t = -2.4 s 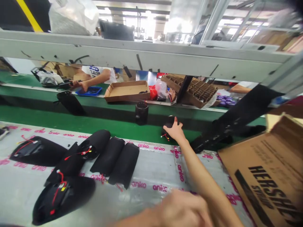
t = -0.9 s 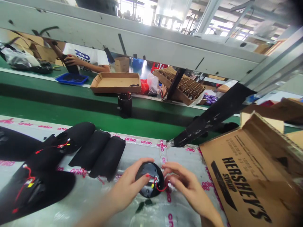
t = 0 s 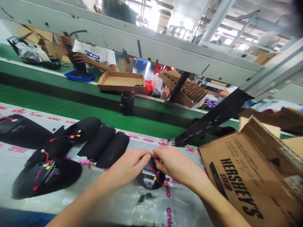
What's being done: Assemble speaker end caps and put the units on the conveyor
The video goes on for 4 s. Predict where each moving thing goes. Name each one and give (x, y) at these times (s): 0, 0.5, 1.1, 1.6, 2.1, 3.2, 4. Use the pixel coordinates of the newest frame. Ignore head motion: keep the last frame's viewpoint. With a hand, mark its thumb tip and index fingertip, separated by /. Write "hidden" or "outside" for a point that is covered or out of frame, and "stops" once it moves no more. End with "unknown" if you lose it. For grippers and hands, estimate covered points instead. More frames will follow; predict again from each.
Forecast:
black cylindrical speaker body with wires: (151, 175) (151, 176) (150, 182) (150, 182) (150, 178) (157, 162) (153, 167)
left hand: (151, 158)/(154, 163) (151, 160)/(151, 162) (154, 163)/(154, 168) (155, 165)/(155, 167) (138, 169)/(132, 175) (162, 170)/(154, 142) (155, 176)/(150, 153)
right hand: (158, 160)/(156, 166) (163, 166)/(158, 171) (162, 173)/(160, 180) (159, 170)/(154, 176) (149, 197)/(152, 162) (161, 168)/(161, 150) (162, 183)/(160, 183)

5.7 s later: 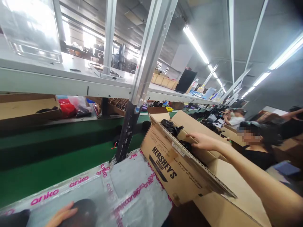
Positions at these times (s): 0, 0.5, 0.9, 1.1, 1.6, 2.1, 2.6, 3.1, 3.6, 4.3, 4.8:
black cylindrical speaker body with wires: hidden hidden outside outside outside outside (70, 226) outside outside outside outside
black round end cap with strap: hidden (193, 137) (157, 183) (134, 211) (135, 193) (125, 204) (111, 197) (110, 200) (108, 200) (101, 207) (100, 211)
right hand: (188, 143)/(186, 139) (193, 138)/(191, 130) unknown

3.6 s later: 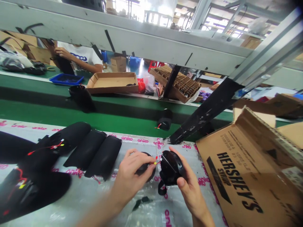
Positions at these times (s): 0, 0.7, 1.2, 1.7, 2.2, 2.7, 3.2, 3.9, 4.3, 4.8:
black cylindrical speaker body with wires: (145, 166) (146, 169) (145, 168) (145, 169) (136, 170) (143, 173) (144, 172) (140, 173) (143, 173) (144, 173)
black round end cap with strap: (172, 168) (167, 168) (165, 171) (163, 174) (149, 170) (145, 169) (144, 168) (141, 168) (144, 168) (145, 168)
left hand: (153, 163)/(156, 163) (153, 164)/(156, 165) (147, 165)/(154, 166) (149, 167)/(152, 169) (137, 162)/(144, 157) (136, 160)/(146, 152) (133, 158)/(141, 154) (137, 178)/(145, 153) (133, 156)/(142, 151) (134, 158)/(141, 155)
right hand: (177, 178)/(171, 150) (167, 187)/(163, 151) (163, 186)/(161, 153) (158, 201)/(160, 155) (143, 189)/(152, 155) (154, 169)/(155, 156) (154, 171)/(153, 161) (151, 170)/(151, 159) (150, 184)/(153, 160) (147, 184)/(155, 161)

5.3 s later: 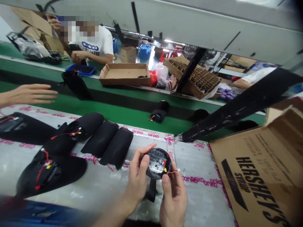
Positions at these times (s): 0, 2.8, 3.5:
black cylindrical speaker body with wires: (160, 112) (163, 161) (174, 169)
left hand: (147, 153)/(153, 149) (171, 172)/(164, 147) (170, 157)/(174, 152)
right hand: (163, 173)/(169, 158) (169, 171)/(169, 157) (173, 158)/(174, 159)

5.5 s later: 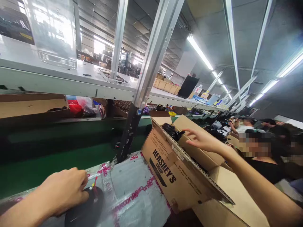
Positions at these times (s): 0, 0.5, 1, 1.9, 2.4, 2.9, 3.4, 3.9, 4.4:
black cylindrical speaker body with wires: (85, 207) (85, 213) (86, 213) (90, 212) (89, 213) (91, 213) (90, 219) (82, 217) (79, 226)
black round end cap with strap: hidden (195, 130) (173, 145) (113, 184) (112, 189) (111, 191) (109, 190) (94, 210) (81, 219)
left hand: (80, 189)/(74, 198) (92, 216)/(84, 219) (90, 200)/(89, 201) (97, 195)/(100, 195) (97, 197)/(100, 193) (97, 198)/(100, 196) (93, 211)/(103, 204) (94, 212)/(97, 200) (70, 211)/(88, 191)
right hand: (182, 139)/(181, 134) (190, 127)/(187, 128) unknown

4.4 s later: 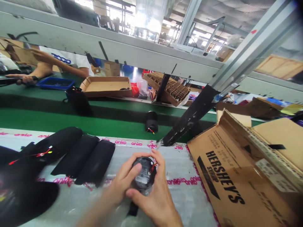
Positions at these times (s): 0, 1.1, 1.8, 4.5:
left hand: (139, 163)/(147, 155) (136, 163)/(143, 160) (136, 166)/(145, 159) unknown
right hand: (133, 185)/(152, 155) (156, 177)/(155, 170) (155, 174)/(153, 165) outside

